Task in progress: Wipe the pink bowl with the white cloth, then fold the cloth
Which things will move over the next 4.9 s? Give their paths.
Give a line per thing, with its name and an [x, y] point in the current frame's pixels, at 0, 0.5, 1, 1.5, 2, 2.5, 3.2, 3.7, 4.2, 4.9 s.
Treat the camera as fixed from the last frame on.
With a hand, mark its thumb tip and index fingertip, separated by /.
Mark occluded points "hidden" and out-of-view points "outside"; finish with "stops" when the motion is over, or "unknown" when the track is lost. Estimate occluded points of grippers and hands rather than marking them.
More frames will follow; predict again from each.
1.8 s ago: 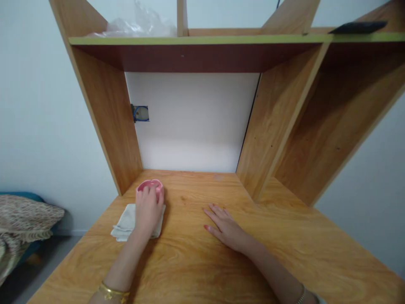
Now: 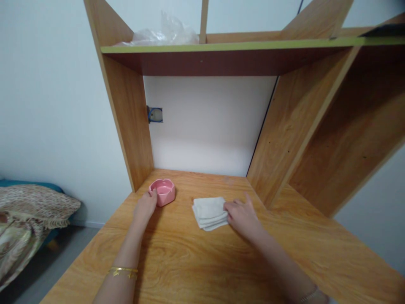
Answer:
pink faceted bowl: [163, 192] [163, 192] [200, 208] [206, 210] [213, 212] [215, 206] [213, 208] [212, 220] [215, 204] [215, 209]
white cloth: [211, 213] [220, 210] [227, 207] [215, 209] [226, 219] [227, 218] [226, 222] [227, 232] [225, 226] [228, 229]
left hand: [155, 190]/[155, 196] [158, 191]/[158, 196] [190, 205]/[191, 205] unknown
right hand: [230, 213]/[225, 215] [229, 215]/[226, 212] [234, 205]/[231, 201] [219, 211]/[222, 212] [225, 214]/[221, 205] [226, 210]/[235, 193] [225, 211]/[236, 190] [223, 218]/[224, 193] [229, 211]/[236, 191] [225, 209]/[236, 190]

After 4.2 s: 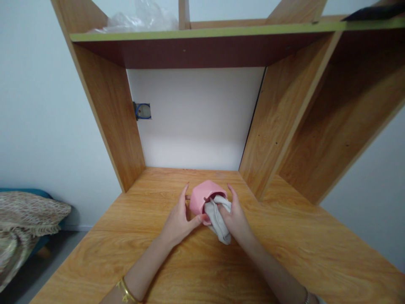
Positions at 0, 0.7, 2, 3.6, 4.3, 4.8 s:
pink faceted bowl: [206, 199] [207, 204] [205, 200] [205, 199] [207, 205] [203, 211]
white cloth: [218, 220] [220, 222] [217, 221] [217, 223] [221, 228] [219, 228]
left hand: [204, 215]/[188, 186] [207, 223]/[196, 191] [211, 224]/[192, 188] [209, 219]/[190, 191] [210, 226]/[195, 192] [202, 223]/[194, 193]
right hand: [221, 205]/[228, 185] [217, 204]/[228, 183] [217, 204]/[225, 186] [214, 204]/[224, 187] [215, 206]/[225, 187] [217, 211]/[219, 187]

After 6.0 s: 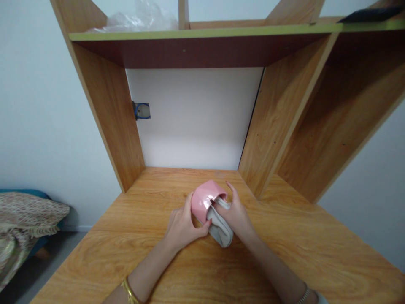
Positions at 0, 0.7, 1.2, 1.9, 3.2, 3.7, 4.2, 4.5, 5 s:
pink faceted bowl: [208, 201] [205, 208] [207, 199] [203, 209] [206, 208] [201, 205] [189, 197] [186, 191] [200, 197]
white cloth: [220, 225] [219, 225] [218, 221] [218, 227] [219, 225] [217, 221] [214, 219] [208, 222] [202, 232]
left hand: [209, 222]/[193, 191] [203, 217]/[193, 190] [212, 221]/[196, 194] [205, 222]/[194, 191] [209, 225]/[197, 196] [202, 215]/[193, 197] [182, 194]/[185, 205] [177, 191]/[180, 204] [195, 198]/[192, 203]
right hand: [215, 203]/[227, 184] [219, 207]/[222, 186] [219, 201]/[226, 185] [214, 208]/[219, 187] [218, 203]/[228, 184] [220, 205]/[226, 185] [221, 203]/[225, 195] [215, 208]/[216, 209] [221, 199]/[215, 194]

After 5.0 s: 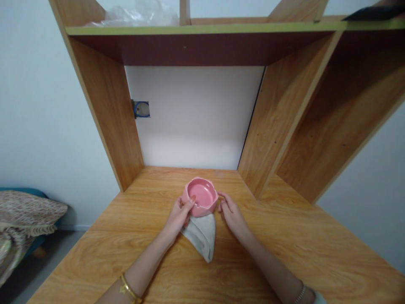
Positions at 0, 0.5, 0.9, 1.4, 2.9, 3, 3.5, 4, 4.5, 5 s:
pink faceted bowl: [200, 197] [210, 199] [239, 192] [242, 194] stops
white cloth: [202, 234] [202, 234] [202, 234] [202, 234] [193, 209] [196, 208] [200, 208] [208, 212] [187, 210] [194, 215]
left hand: [195, 198]/[192, 203] [203, 207]/[199, 198] [198, 206]/[200, 208] [181, 202]/[183, 204] [161, 203]/[157, 199] [167, 202]/[167, 198] [193, 225]/[205, 216] [181, 206]/[183, 204] [178, 193]/[181, 208] [184, 199]/[178, 209]
right hand: [221, 199]/[215, 194] [224, 201]/[220, 191] [252, 192]/[249, 184] [255, 192]/[252, 188] [222, 208]/[225, 204] [221, 204]/[227, 203] [230, 200]/[235, 200] unknown

